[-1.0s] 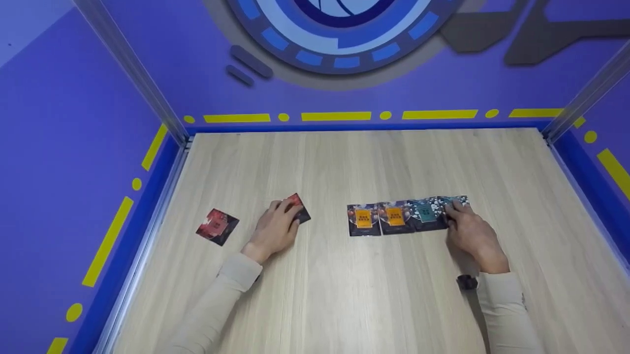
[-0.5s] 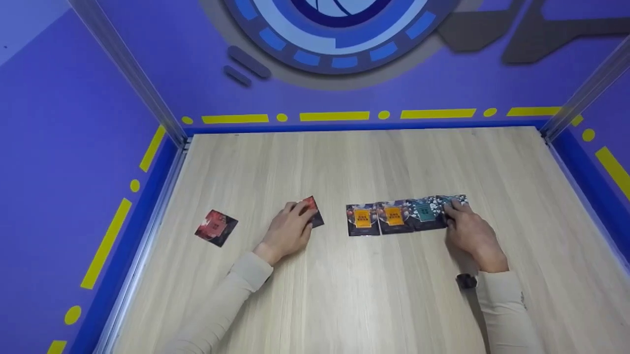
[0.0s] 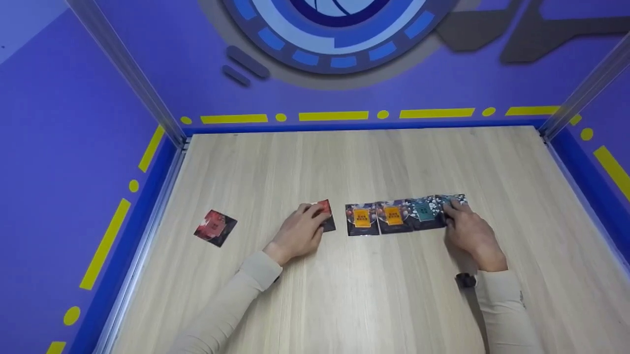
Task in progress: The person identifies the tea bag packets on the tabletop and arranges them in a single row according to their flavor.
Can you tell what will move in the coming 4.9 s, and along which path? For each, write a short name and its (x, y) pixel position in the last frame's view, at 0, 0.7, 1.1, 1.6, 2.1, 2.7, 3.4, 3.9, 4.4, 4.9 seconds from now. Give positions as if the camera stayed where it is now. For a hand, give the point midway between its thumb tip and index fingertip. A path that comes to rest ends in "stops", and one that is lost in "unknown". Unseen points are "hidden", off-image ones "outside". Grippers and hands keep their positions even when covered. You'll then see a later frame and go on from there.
red and black tea bag packet: (215, 227) (215, 227) (215, 227) (215, 227) (215, 227) (215, 227) (215, 227) (216, 226) (224, 224) (243, 218)
left hand: (330, 223) (341, 227) (339, 223) (324, 213) (287, 209) (244, 214) (227, 220) (228, 222) (237, 220) (258, 216)

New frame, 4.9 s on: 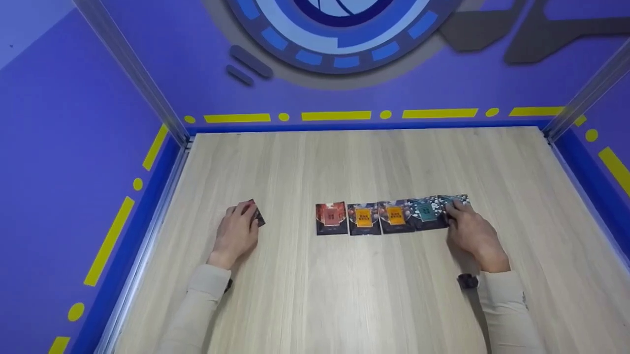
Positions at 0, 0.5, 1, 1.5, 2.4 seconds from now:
red and black tea bag packet: (245, 216) (268, 215) (281, 216) (290, 217) (299, 219)
left hand: (260, 215) (283, 216) (296, 216) (305, 218) (314, 219)

